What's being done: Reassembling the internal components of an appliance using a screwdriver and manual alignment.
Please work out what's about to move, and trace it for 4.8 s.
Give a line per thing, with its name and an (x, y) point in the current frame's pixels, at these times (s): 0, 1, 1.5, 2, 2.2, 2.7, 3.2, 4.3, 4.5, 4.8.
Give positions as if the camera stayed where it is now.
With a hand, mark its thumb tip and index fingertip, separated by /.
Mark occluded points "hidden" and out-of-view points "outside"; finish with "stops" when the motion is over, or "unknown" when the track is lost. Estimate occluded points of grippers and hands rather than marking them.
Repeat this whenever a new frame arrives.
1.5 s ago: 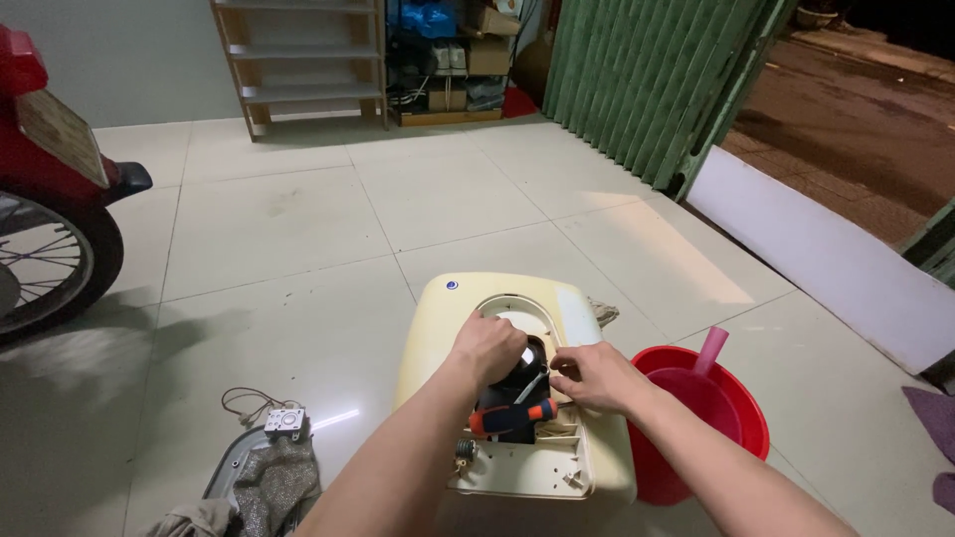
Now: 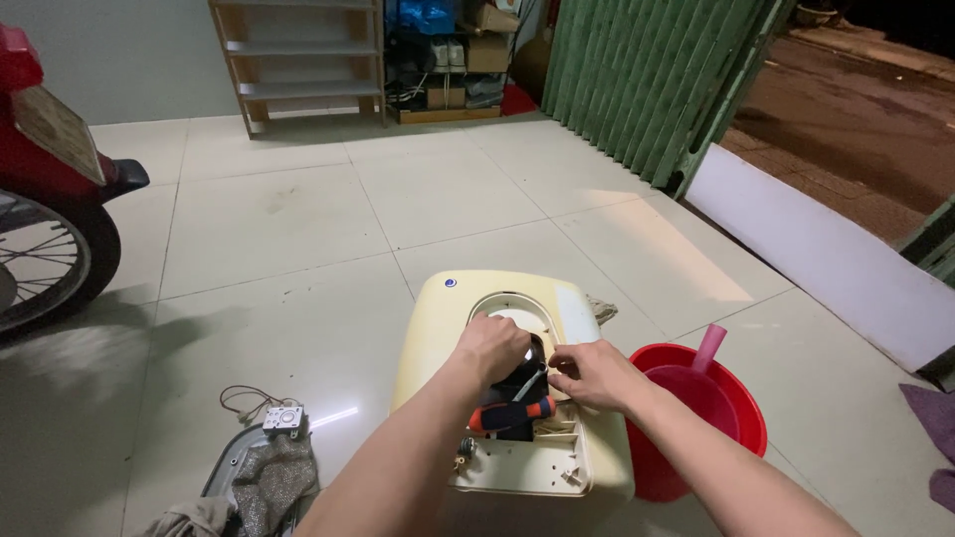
left hand: (517, 348)/(507, 351) (496, 348)/(502, 340) (506, 350)/(510, 347) (519, 348)/(510, 348) stops

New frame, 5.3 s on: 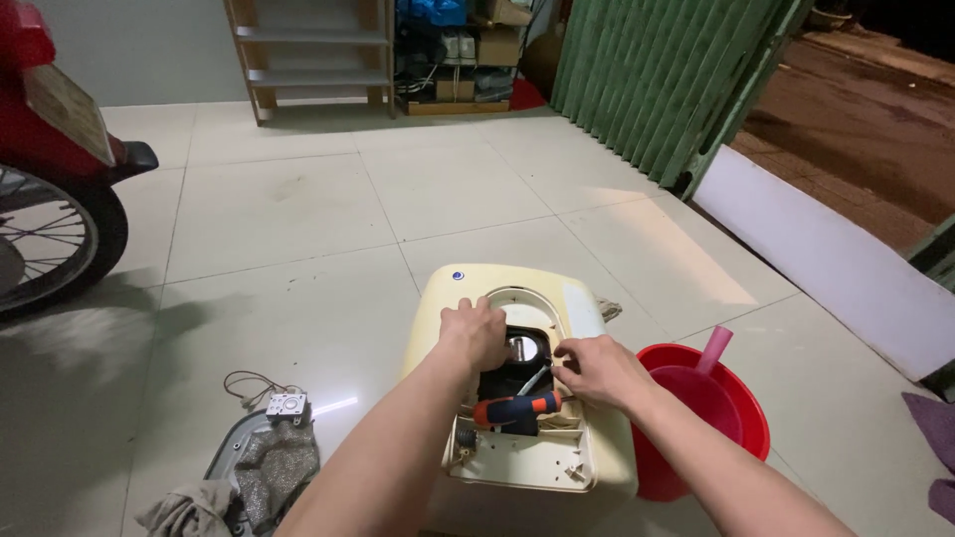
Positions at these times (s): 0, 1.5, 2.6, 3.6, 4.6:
left hand: (507, 347)/(493, 324) (480, 345)/(491, 335) (474, 355)/(490, 341) (478, 354)/(483, 341) (475, 354)/(480, 343)
right hand: (561, 369)/(560, 358) (531, 352)/(521, 345) (521, 354)/(521, 341) (523, 349)/(517, 333) (529, 359)/(517, 336)

